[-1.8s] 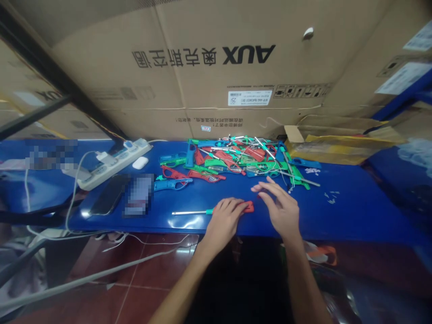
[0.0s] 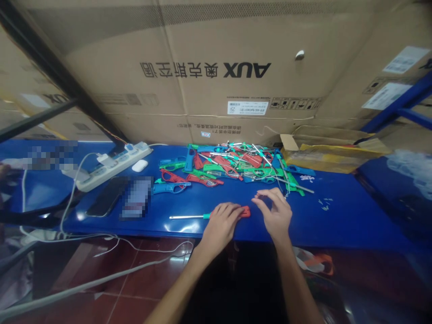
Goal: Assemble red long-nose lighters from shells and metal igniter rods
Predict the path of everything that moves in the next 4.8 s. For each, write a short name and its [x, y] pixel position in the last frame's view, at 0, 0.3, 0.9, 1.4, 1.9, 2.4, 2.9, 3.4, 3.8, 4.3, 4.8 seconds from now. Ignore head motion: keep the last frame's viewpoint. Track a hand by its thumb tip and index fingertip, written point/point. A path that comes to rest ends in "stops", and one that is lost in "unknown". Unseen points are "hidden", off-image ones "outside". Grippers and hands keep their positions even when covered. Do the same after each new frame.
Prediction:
red long-nose lighter: [217, 215] [218, 215] [217, 215] [218, 216] [219, 214] [219, 212] [219, 212] [219, 214] [218, 214] [218, 213] [229, 194]
left hand: [240, 217]/[246, 210] [240, 217]/[247, 209] [240, 218]/[246, 209] [241, 217]/[246, 209] [242, 218]/[249, 210] [241, 217]/[248, 210] [240, 217]/[247, 210] [239, 217]/[247, 210] [238, 216]/[242, 204] [215, 212]/[223, 210] [225, 216]/[233, 213]
right hand: [256, 199]/[256, 194] [261, 199]/[257, 192] [263, 200]/[258, 194] [255, 203]/[246, 195] [250, 201]/[251, 199] [260, 207]/[260, 200] [259, 204]/[267, 201] [265, 218]/[269, 212] [256, 198]/[252, 193] [228, 217]/[228, 202] [241, 204]/[239, 200]

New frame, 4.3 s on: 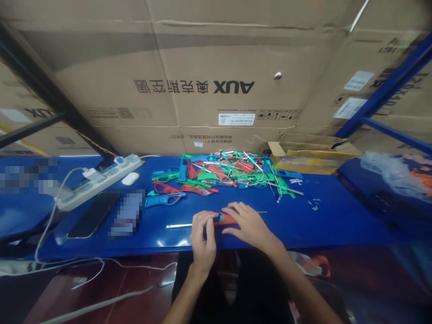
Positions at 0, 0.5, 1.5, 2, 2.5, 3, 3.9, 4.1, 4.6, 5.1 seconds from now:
red long-nose lighter: [215, 221] [224, 201] [232, 198] [232, 198] [228, 199] [233, 198] [313, 145] [307, 148] [296, 147] [309, 148]
left hand: [212, 221]/[220, 218] [223, 225]/[230, 220] [232, 223]/[237, 223] stops
right hand: [225, 225]/[224, 210] [238, 211]/[235, 207] [239, 205]/[238, 194] [236, 203]/[238, 195] [235, 204]/[236, 200] [239, 204]/[236, 200] [325, 123]/[326, 139] [322, 124]/[322, 134] [287, 141]/[287, 140] [292, 140]/[293, 136]

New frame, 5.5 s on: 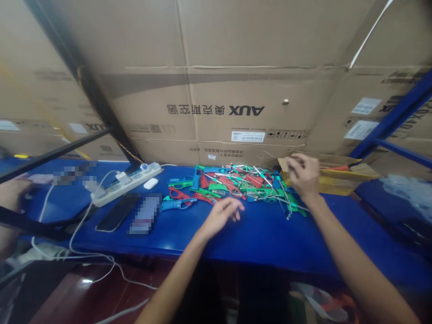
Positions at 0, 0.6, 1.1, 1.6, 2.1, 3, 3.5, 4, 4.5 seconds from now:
red lighter shell half: [228, 184] [228, 184] [228, 184] [226, 181] [238, 183] [239, 210] [240, 204] stops
left hand: [237, 201]/[243, 209] [206, 173]/[205, 178] [227, 178]/[221, 181] [222, 172]/[220, 176] [233, 179]/[229, 181] [218, 179]/[220, 180] [212, 184]/[217, 184] [220, 180]/[223, 178] [227, 183]/[230, 177]
right hand: [289, 165]/[284, 159] [241, 188]/[242, 189] [235, 193]/[238, 194] [241, 186]/[242, 185] [235, 192]/[237, 178] [239, 199]/[243, 200] [249, 193]/[256, 199] [242, 191]/[243, 181] [244, 190]/[247, 188]

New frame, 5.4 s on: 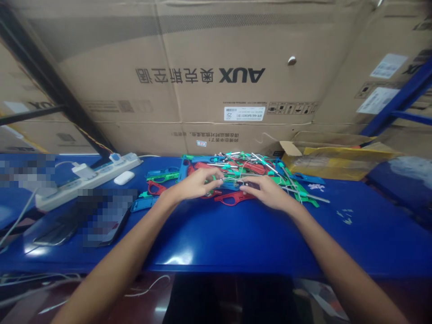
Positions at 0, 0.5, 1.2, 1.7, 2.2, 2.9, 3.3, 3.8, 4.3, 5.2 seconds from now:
red lighter shell half: [236, 197] [236, 197] [236, 197] [236, 197] [236, 197] [236, 197] [236, 197] [236, 200] [242, 205] [242, 206]
metal igniter rod with green collar and wires: [211, 181] [206, 186] [205, 188] [208, 191] [208, 188] [208, 191] [207, 197] [206, 197] [210, 203] [211, 203]
left hand: [222, 182]/[222, 183] [216, 186]/[217, 187] [218, 190]/[220, 182] [218, 193]/[220, 191] [217, 189]/[221, 185] [219, 192]/[229, 190] [219, 199]/[227, 192] [219, 199]/[218, 201] [222, 205]/[221, 205] [225, 206]/[221, 206]
right hand: [240, 187]/[234, 186] [236, 190]/[234, 192] [240, 189]/[242, 190] [239, 194]/[240, 195] [236, 199]/[240, 200] [241, 198]/[246, 199] [242, 206]/[245, 207] [241, 206]/[245, 207] [247, 213]/[250, 216] [244, 202]/[247, 205]

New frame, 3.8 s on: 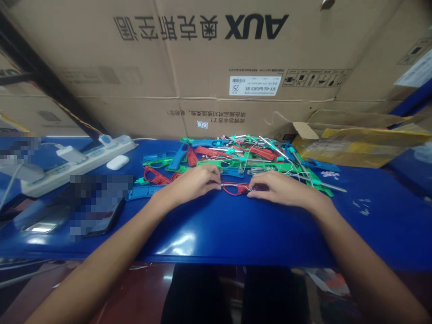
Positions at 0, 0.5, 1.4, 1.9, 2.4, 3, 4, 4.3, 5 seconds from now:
red lighter shell half: [243, 188] [250, 195] [250, 195] [251, 196] [252, 198] [254, 196] [256, 199] stops
metal igniter rod with green collar and wires: [208, 184] [213, 191] [214, 191] [215, 193] stops
left hand: [222, 186]/[221, 188] [226, 193]/[225, 193] [229, 194]/[225, 194] [231, 195]/[237, 189] [233, 197]/[238, 193] [235, 201]/[240, 194] [234, 199]/[236, 197] stops
right hand: [247, 195]/[251, 195] [254, 203]/[257, 205] [251, 190]/[254, 193] [245, 188]/[238, 178] [247, 198]/[244, 199] [240, 183]/[239, 185] [262, 199]/[259, 200] stops

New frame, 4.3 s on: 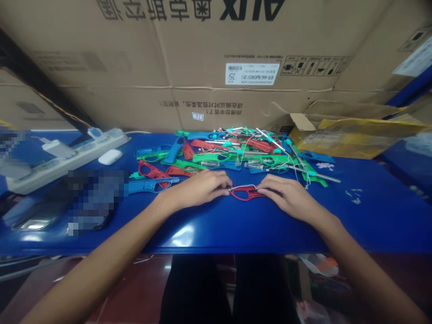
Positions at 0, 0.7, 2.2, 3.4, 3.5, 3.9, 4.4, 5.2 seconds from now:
left hand: [231, 192]/[233, 189] [230, 192]/[233, 189] [229, 191]/[232, 188] [230, 190]/[232, 187] [230, 191]/[232, 187] [229, 191]/[231, 189] [227, 193]/[233, 178] [223, 146]/[222, 142]
right hand: [261, 189]/[255, 192] [260, 192]/[253, 194] [260, 202]/[252, 190] [259, 199]/[254, 192] [257, 201]/[254, 193] [261, 191]/[259, 194] [251, 139]/[254, 134] [259, 149]/[251, 148]

